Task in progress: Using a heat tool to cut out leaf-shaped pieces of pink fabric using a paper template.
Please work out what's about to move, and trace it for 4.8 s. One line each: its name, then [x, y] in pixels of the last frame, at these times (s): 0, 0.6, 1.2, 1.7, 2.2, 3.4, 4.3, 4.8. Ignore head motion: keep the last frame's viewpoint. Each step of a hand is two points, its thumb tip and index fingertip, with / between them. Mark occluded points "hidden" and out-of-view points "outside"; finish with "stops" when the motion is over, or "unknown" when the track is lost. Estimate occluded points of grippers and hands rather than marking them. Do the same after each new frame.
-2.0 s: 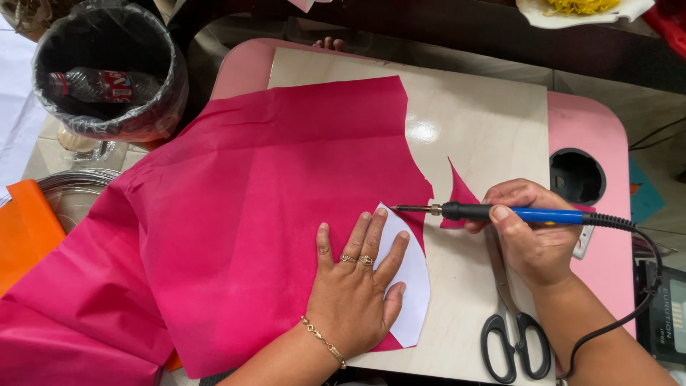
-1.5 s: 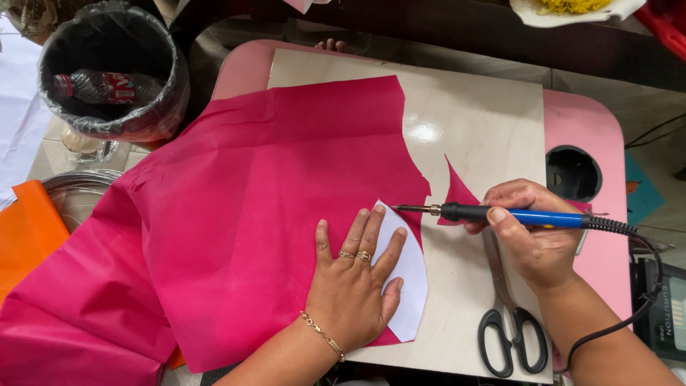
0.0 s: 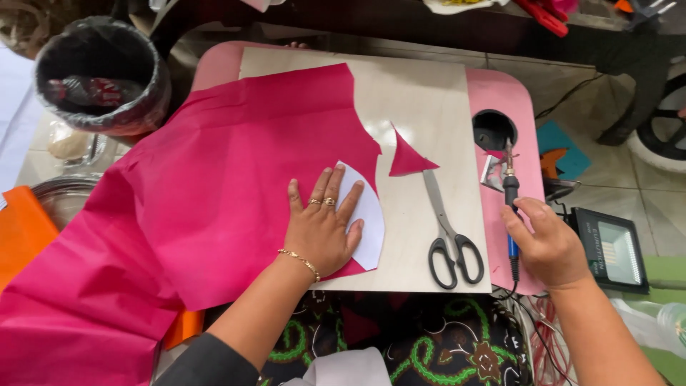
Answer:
blue and black soldering iron: [511, 204] [495, 211] [495, 211] [495, 211] [495, 211] hidden [297, 112] [278, 120]
triangular pink fabric scrap: [406, 159] [406, 159] [351, 136] [402, 116] stops
left hand: [361, 223]/[360, 182] [357, 224]/[357, 186] [356, 224]/[356, 185] [357, 224]/[357, 186] [358, 255]/[359, 182] [363, 229]/[364, 204] [414, 277]/[366, 212] [413, 278]/[366, 212]
right hand: [522, 213]/[506, 209] [388, 162]/[395, 149] [353, 133]/[359, 135] [435, 143]/[428, 136] [537, 203]/[495, 206] unknown

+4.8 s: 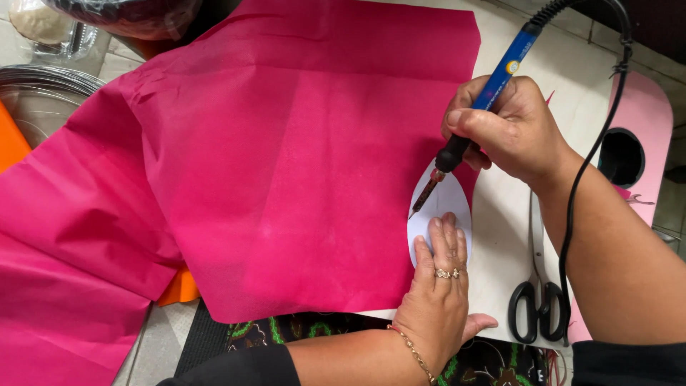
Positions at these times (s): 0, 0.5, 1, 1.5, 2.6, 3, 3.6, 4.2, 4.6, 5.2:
blue and black soldering iron: [469, 120] [459, 130] [453, 129] [451, 121] [456, 105] [458, 99] [466, 90] [472, 83] [477, 78] [486, 72]
right hand: [453, 119]/[457, 134] [439, 127]/[449, 149] [434, 130]/[448, 152] [433, 123]/[453, 147] [436, 108]/[445, 127] [438, 104]/[447, 122] [445, 95]/[454, 114] [451, 87]/[463, 105] [458, 83]/[466, 100] [464, 75]/[474, 91]

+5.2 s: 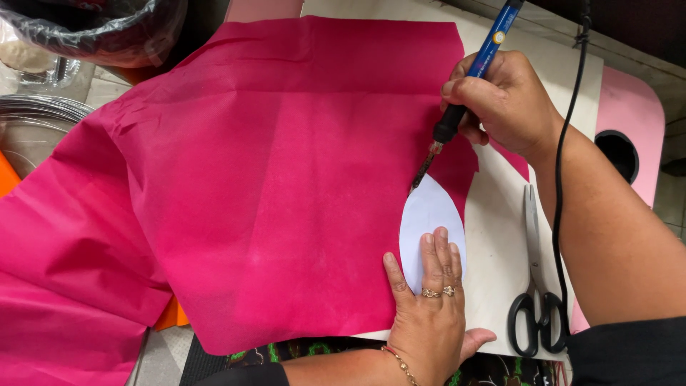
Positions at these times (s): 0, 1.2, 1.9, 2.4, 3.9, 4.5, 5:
blue and black soldering iron: [463, 93] [477, 82] [484, 75] [489, 71] outside outside outside
left hand: [496, 334]/[456, 245] [495, 334]/[456, 245] [494, 333]/[455, 245] [495, 333]/[455, 245] [436, 257]/[431, 265] [422, 230]/[431, 249] [406, 221]/[425, 246]
right hand: [447, 89]/[457, 105] [460, 76]/[473, 96] [468, 71]/[477, 90] [473, 67]/[482, 88] outside outside [416, 372]/[426, 374]

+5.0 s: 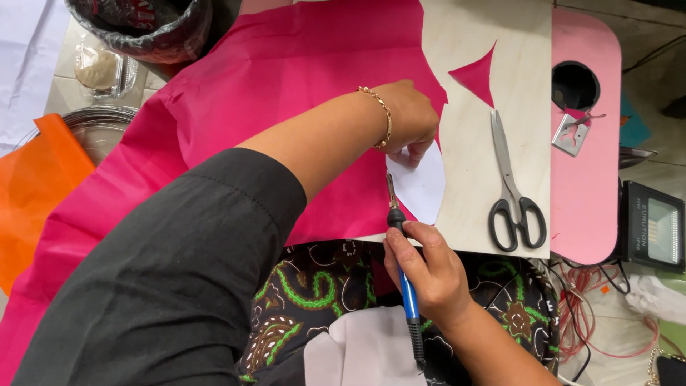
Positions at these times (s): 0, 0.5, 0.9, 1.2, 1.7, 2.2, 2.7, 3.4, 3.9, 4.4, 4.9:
left hand: [381, 141]/[397, 157] [384, 143]/[396, 155] [379, 139]/[398, 151] [379, 140]/[398, 153] [377, 136]/[395, 158] [381, 143]/[394, 160] [388, 148]/[398, 148] [391, 152]/[396, 150] [378, 147]/[408, 169] [364, 177]/[404, 171] [363, 177]/[390, 170]

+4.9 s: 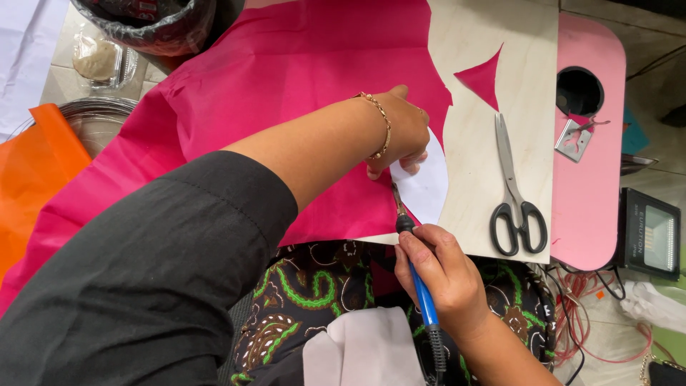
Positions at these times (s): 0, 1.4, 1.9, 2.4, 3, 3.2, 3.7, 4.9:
blue and black soldering iron: [414, 257] [424, 268] [427, 270] [434, 276] [440, 276] [441, 277] [449, 279] [461, 278]
left hand: [367, 177]/[394, 171] [372, 192]/[390, 171] [372, 191]/[385, 173] [372, 192]/[388, 174] [381, 208]/[397, 170] [380, 208]/[397, 172] [384, 216]/[407, 169] [392, 221]/[408, 165]
right hand: [400, 244]/[405, 235] [410, 255]/[414, 244] [413, 258]/[417, 247] [417, 262]/[423, 250] [423, 264]/[428, 252] [425, 265]/[431, 254] [432, 268]/[438, 257] [444, 269]/[447, 258]

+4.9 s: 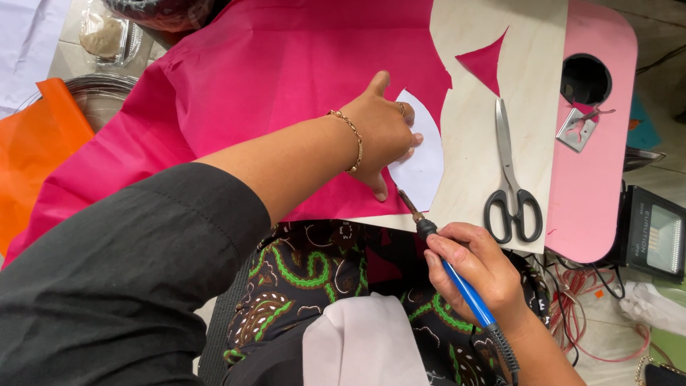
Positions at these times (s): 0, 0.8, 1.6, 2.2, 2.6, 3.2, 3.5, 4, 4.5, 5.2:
blue and black soldering iron: [446, 259] [450, 265] [453, 268] [455, 269] [456, 268] [460, 274] stops
left hand: [384, 204]/[404, 150] [384, 204]/[407, 148] [398, 180]/[397, 154] [394, 175]/[396, 171] [390, 194]/[398, 175] [389, 197]/[397, 176] [389, 196]/[400, 178] [403, 187]/[396, 186] [398, 187]/[401, 192] [385, 202]/[404, 194]
right hand: [430, 251]/[433, 239] [434, 256]/[437, 244] [435, 260]/[439, 247] [438, 260]/[441, 248] [438, 259]/[442, 248] [443, 264]/[445, 253] stops

